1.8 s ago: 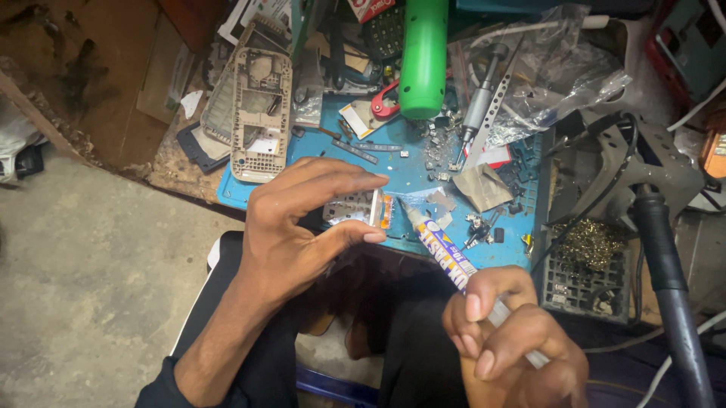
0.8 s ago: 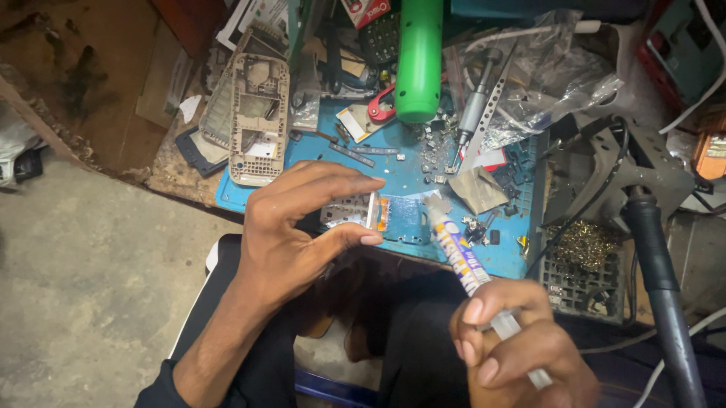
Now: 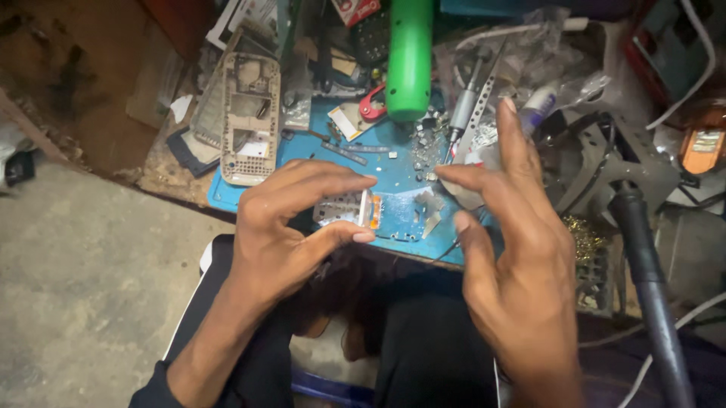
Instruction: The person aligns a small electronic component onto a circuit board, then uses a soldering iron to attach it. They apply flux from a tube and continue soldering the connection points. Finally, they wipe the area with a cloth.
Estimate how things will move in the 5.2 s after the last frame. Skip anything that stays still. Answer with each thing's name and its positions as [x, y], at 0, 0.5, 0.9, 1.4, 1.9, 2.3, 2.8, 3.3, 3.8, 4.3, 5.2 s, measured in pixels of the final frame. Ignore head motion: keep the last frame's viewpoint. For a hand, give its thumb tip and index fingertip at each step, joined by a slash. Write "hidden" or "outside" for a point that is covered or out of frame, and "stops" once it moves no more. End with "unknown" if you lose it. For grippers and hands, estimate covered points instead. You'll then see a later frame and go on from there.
purple and white flux paste syringe: [531, 116] [493, 146] stops
dark grey soldering iron: [650, 281] [650, 281] [650, 281] [650, 300] [642, 371] [509, 313] [471, 306] [465, 309] stops
right hand: [461, 224]/[448, 180] [486, 313]/[494, 286] [594, 339]/[666, 292] [667, 302]/[617, 268] [694, 366]/[618, 380] [498, 321]/[513, 286] [455, 299]/[471, 286] [448, 299]/[461, 286] stops

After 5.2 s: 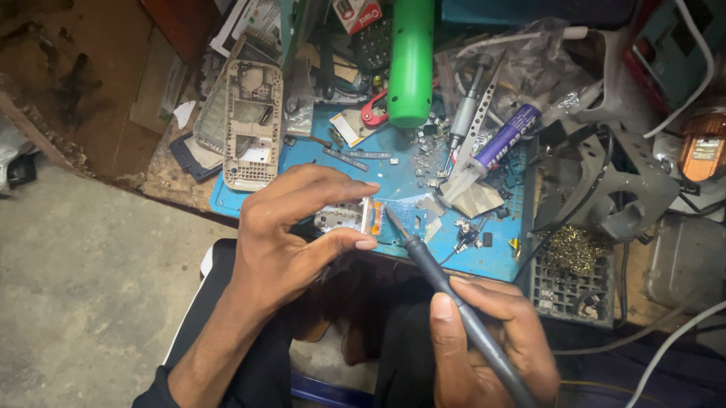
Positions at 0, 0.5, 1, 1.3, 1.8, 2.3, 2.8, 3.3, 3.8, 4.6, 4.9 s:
dark grey soldering iron: [463, 309] [475, 312] [471, 337] [465, 334] [460, 334] [469, 332] [464, 331] [460, 328] [461, 326] [482, 316] [467, 325]
right hand: [445, 299]/[461, 286] [462, 301]/[476, 291] [462, 336]/[476, 330] [453, 332]/[467, 325] [449, 330]/[464, 322] [457, 327]/[473, 322] [455, 327]/[470, 320] [452, 323]/[468, 316] [450, 321]/[467, 315] [463, 309]/[479, 303] [452, 315]/[469, 309]

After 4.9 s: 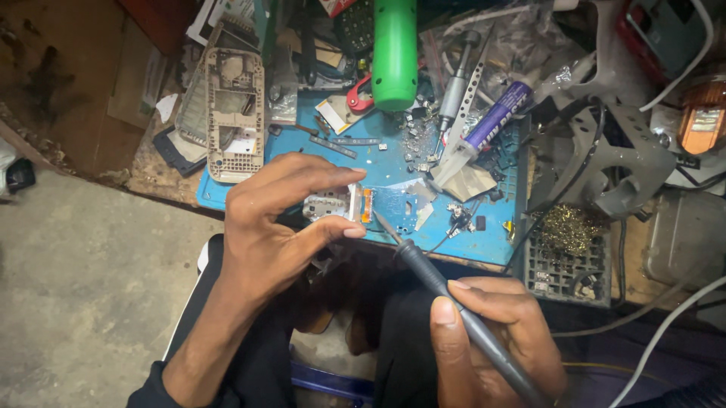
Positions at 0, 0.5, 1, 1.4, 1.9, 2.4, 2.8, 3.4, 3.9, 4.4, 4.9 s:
dark grey soldering iron: [458, 311] [457, 311] [455, 313] [454, 312] [449, 312] [453, 309] [449, 307] [450, 303] [452, 298] stops
right hand: [443, 301]/[460, 295] [444, 303]/[460, 296] [442, 303]/[457, 296] [439, 305]/[454, 294] [436, 305]/[451, 295] [439, 302]/[454, 293] [434, 300]/[449, 290] [434, 293]/[451, 284] [433, 290]/[450, 276] stops

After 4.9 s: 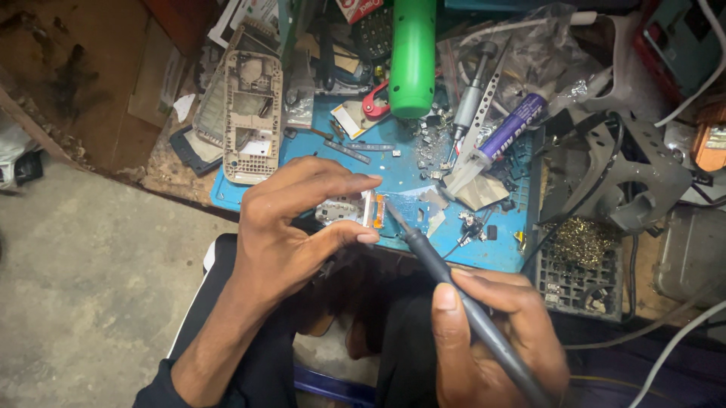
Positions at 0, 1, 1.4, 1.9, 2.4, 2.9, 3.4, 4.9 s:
dark grey soldering iron: [465, 303] [463, 318] [463, 322] stops
right hand: [448, 294]/[464, 282] [453, 310]/[468, 300] [449, 315]/[466, 306] [450, 318]/[467, 309] [449, 322]/[466, 314] [450, 320]/[467, 314] [455, 318]/[469, 313] [449, 319]/[467, 311]

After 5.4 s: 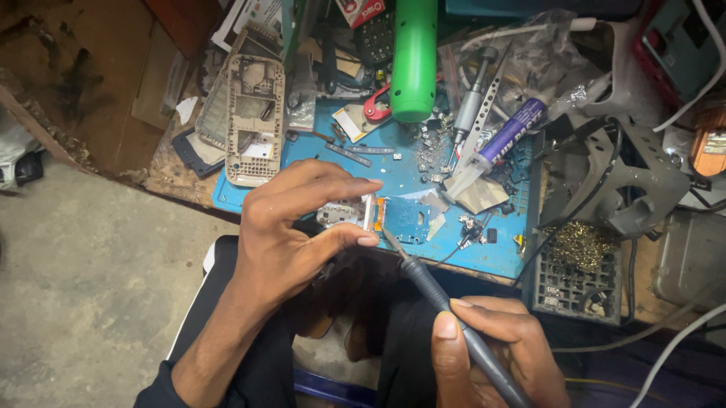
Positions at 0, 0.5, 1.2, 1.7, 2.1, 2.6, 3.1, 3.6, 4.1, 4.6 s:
dark grey soldering iron: [457, 326] [461, 327] [461, 324] [461, 324] [464, 324] [458, 322] [462, 323] [458, 319] [461, 317] [468, 316]
right hand: [447, 317]/[461, 310] [450, 319]/[465, 311] [451, 318]/[465, 308] [451, 316]/[464, 309] [458, 316]/[471, 311] [449, 313]/[462, 307] [453, 315]/[469, 308] [448, 310]/[465, 301] [449, 308]/[466, 300] [454, 310]/[472, 300]

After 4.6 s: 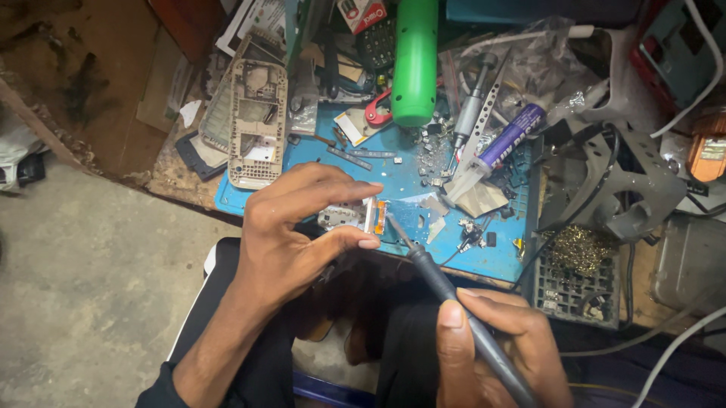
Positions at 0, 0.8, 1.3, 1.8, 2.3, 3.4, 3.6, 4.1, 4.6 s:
dark grey soldering iron: [466, 317] [460, 310] [470, 309] [465, 307] [466, 305] [663, 323] [659, 314] [673, 290] [663, 295]
right hand: [453, 312]/[470, 302] [445, 298]/[461, 290] [453, 296]/[468, 288] [449, 294]/[463, 286] [451, 293]/[465, 286] [692, 342]/[626, 338] [682, 337]/[647, 307] [677, 295]/[680, 289] [632, 282]/[688, 273]

